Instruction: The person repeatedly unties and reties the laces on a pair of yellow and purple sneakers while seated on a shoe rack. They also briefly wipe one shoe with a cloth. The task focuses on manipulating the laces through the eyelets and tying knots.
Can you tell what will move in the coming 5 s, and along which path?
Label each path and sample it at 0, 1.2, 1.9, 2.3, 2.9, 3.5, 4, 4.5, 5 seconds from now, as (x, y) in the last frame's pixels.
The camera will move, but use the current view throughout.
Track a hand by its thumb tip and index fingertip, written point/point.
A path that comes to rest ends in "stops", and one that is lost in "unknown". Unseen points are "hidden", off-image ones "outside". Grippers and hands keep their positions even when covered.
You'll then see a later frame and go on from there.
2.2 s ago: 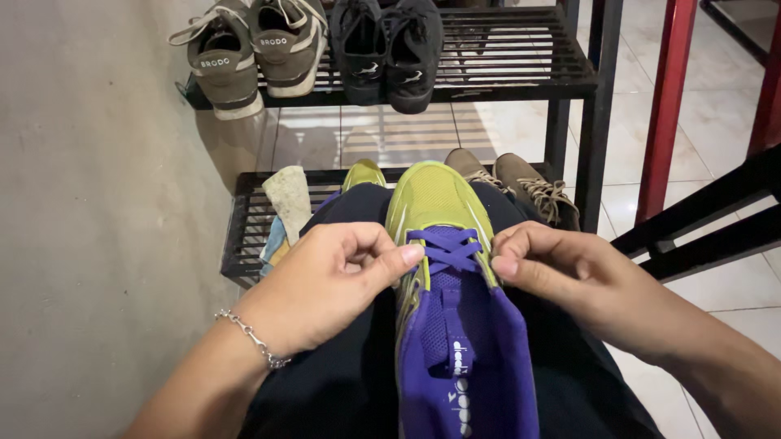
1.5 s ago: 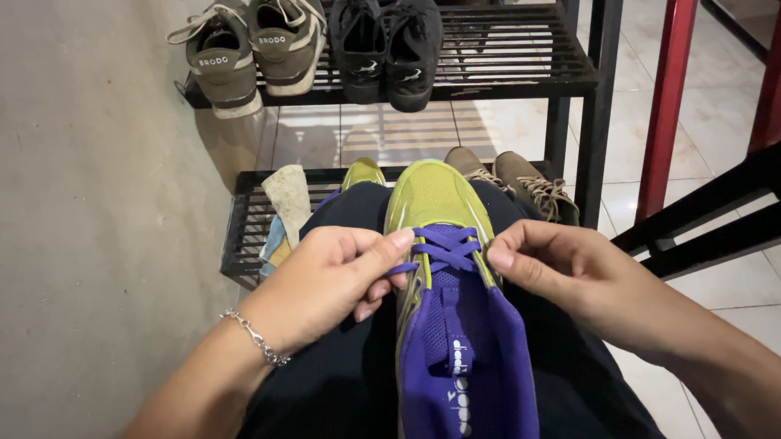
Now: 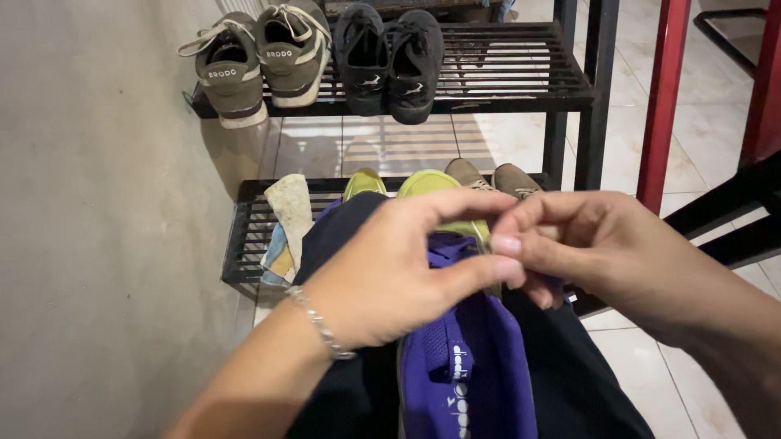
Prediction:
purple shoelace: (454, 249) (498, 228) (444, 251) (445, 251) (455, 261) (435, 258) stops
left hand: (509, 275)/(512, 210) (524, 260)/(528, 223) (326, 167)/(333, 175) (438, 193)/(444, 191) (429, 246)/(405, 245) (420, 307)/(400, 301) (389, 293)/(407, 295) (385, 290)/(403, 297) (392, 285)/(403, 297)
right hand: (515, 243)/(508, 254) (544, 225)/(540, 233) (638, 217)/(647, 243) (689, 117)/(696, 133) (510, 201)/(492, 185) (461, 278)/(451, 278) (444, 285)/(434, 296) (429, 293)/(435, 302) (414, 291)/(422, 307)

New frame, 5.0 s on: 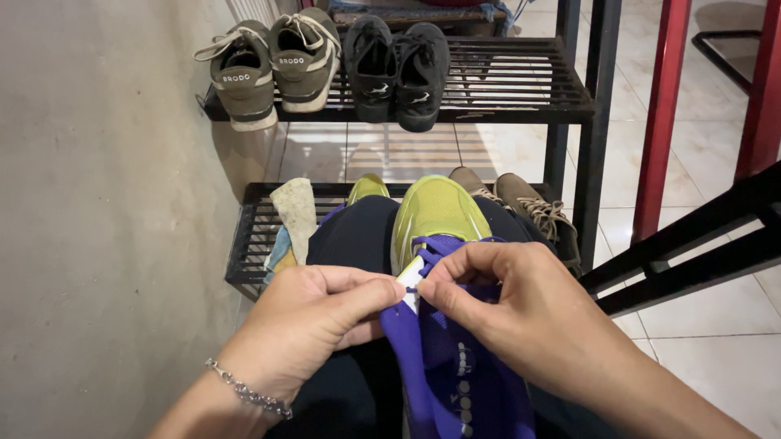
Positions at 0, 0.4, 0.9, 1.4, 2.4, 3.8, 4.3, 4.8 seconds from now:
yellow and purple sneaker: (442, 315) (441, 316) (440, 319) (452, 306) stops
purple shoelace: (433, 251) (434, 251) (436, 251) (435, 266) (438, 269) (438, 265) (434, 262) (442, 259)
left hand: (396, 279)/(406, 292) (397, 281)/(406, 295) (387, 281)/(407, 293) (364, 260)/(378, 268) (354, 271)/(343, 288) (335, 248)/(353, 252) (313, 240)/(324, 250) (401, 303)/(406, 281)
right hand: (417, 284)/(424, 300) (426, 292)/(435, 303) (427, 290)/(443, 305) (459, 328)/(461, 275) (469, 328)/(497, 245) (489, 249)/(489, 223) (494, 264)/(477, 229) (483, 272)/(471, 222)

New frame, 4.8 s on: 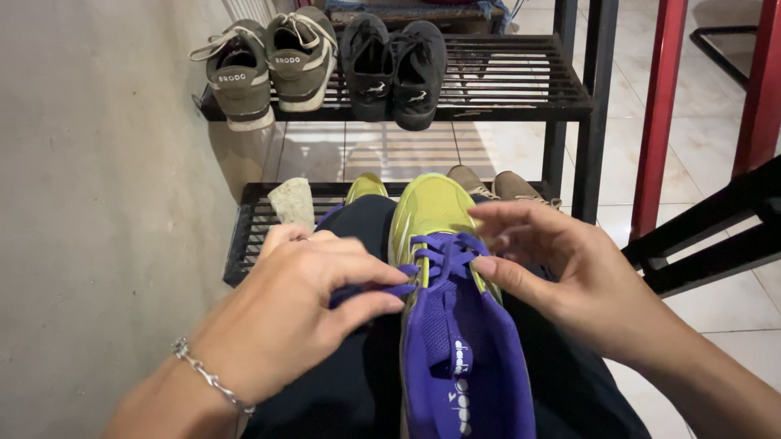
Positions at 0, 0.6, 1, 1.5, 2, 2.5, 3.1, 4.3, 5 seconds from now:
purple shoelace: (439, 259) (427, 259) (422, 257) (434, 263) (441, 259) (445, 258) (445, 257) (375, 229) (381, 212)
left hand: (398, 303)/(404, 281) (390, 288)/(382, 295) (392, 282)/(390, 296) (341, 260)/(360, 279) (412, 274)/(404, 295) (399, 286)/(401, 296) (422, 292)/(418, 292) (357, 205)/(348, 188) (351, 185)/(343, 175)
right hand: (481, 271)/(469, 220) (452, 310)/(446, 293) (446, 286)/(453, 286) (487, 303)/(466, 239) (482, 271)/(473, 252) (493, 322)/(490, 277) (489, 325)/(490, 285) (397, 264)/(373, 238) (365, 223)/(362, 199)

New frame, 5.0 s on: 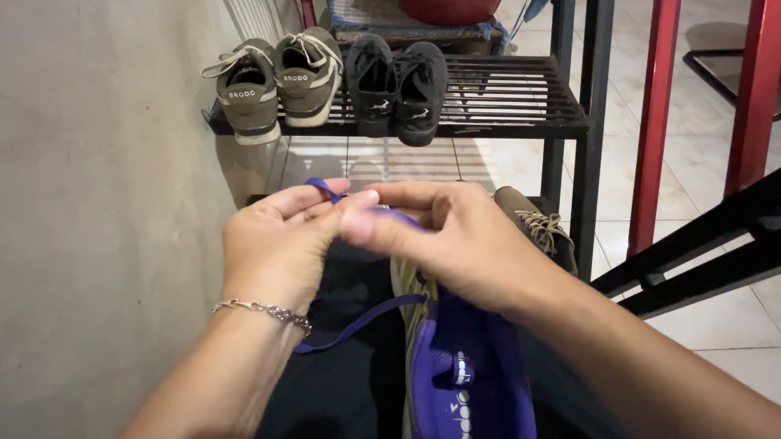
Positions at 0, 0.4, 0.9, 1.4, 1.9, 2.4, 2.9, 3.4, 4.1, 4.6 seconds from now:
yellow and purple sneaker: (456, 317) (456, 317) (456, 317) (456, 317) (456, 317) (456, 317) (456, 317) (456, 317) (463, 316) (472, 339)
purple shoelace: (384, 219) (379, 268) (373, 267) (410, 264) (376, 297) (414, 281) (420, 283) (426, 280) (464, 256) (470, 262)
left hand: (356, 194)/(347, 184) (358, 195)/(343, 189) (365, 191)/(358, 188) (187, 125)/(195, 137) (280, 132)/(273, 132) (376, 234)/(365, 223) (411, 187)/(433, 219) (445, 233)/(451, 244) (471, 279)/(456, 271) (485, 303)/(470, 296)
right hand: (370, 230)/(366, 208) (376, 248)/(369, 216) (369, 245)/(370, 262) (456, 301)/(457, 312) (398, 232)/(390, 200) (408, 177)/(405, 192) (427, 226)/(415, 208) (476, 234)/(462, 217) (501, 303)/(493, 291) (520, 277)/(498, 294)

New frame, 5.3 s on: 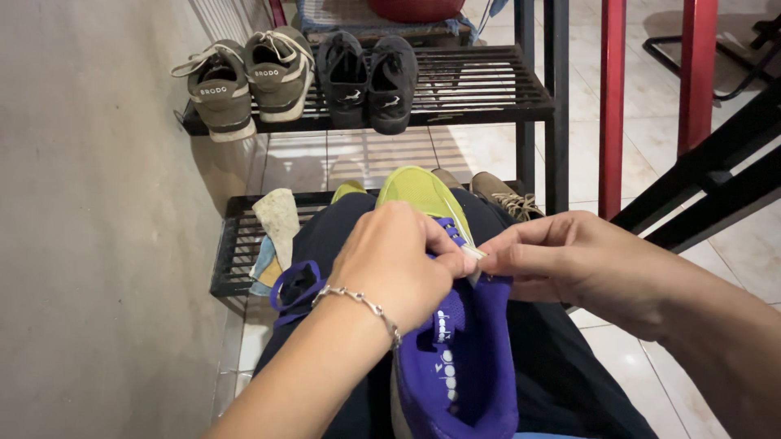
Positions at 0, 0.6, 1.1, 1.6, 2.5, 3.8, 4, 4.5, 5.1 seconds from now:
yellow and purple sneaker: (449, 299) (446, 294) (443, 291) (444, 289) (435, 279) (431, 277) (431, 276) (431, 279) (437, 284)
purple shoelace: (449, 232) (451, 232) (447, 228) (451, 230) (428, 243) (424, 238) stops
left hand: (467, 264)/(447, 268) (449, 259)/(437, 245) (457, 262)/(434, 240) (464, 255)/(438, 229) (426, 309)/(375, 204) (407, 305)/(309, 165) (407, 306)/(304, 168) (408, 312)/(312, 170) (390, 246)/(392, 232)
right hand: (495, 254)/(475, 273) (492, 243)/(474, 268) (490, 245)/(467, 266) (492, 247)/(480, 266) (551, 242)/(555, 262) (527, 259)/(535, 265) (559, 279)/(574, 285) (536, 268)/(541, 274) (487, 256)/(475, 262)

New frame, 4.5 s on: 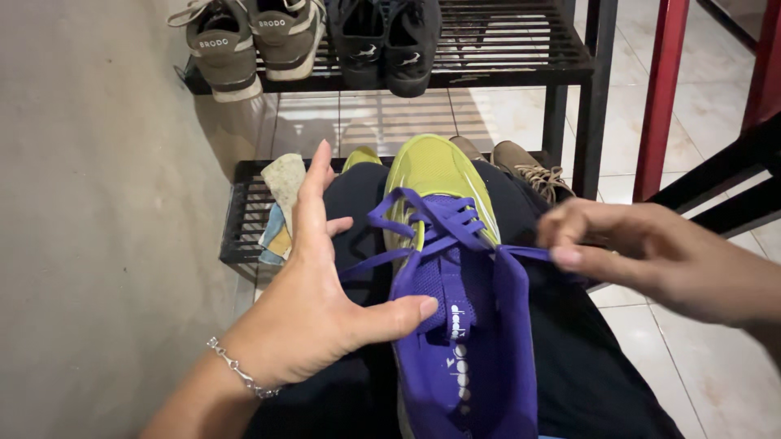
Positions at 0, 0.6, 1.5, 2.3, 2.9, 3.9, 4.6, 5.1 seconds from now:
yellow and purple sneaker: (455, 280) (458, 281) (462, 279) (471, 278) (461, 283) (459, 278) (456, 279) (453, 283)
purple shoelace: (439, 226) (446, 225) (467, 221) (475, 222) (451, 224) (447, 220) (457, 224) (444, 221)
left hand: (426, 314)/(318, 149) (405, 236)/(407, 220) (443, 232)/(446, 211) (450, 240)/(432, 226) (413, 231)/(402, 261) (406, 232)/(404, 257) (461, 203)/(478, 182) (393, 294)/(398, 259)
right hand: (565, 261)/(569, 266) (514, 249)/(498, 253) (534, 236)/(512, 249) (573, 244)/(568, 272) (519, 243)/(511, 267) (526, 229)/(515, 254) (530, 190)/(537, 232) (513, 277)/(513, 261)

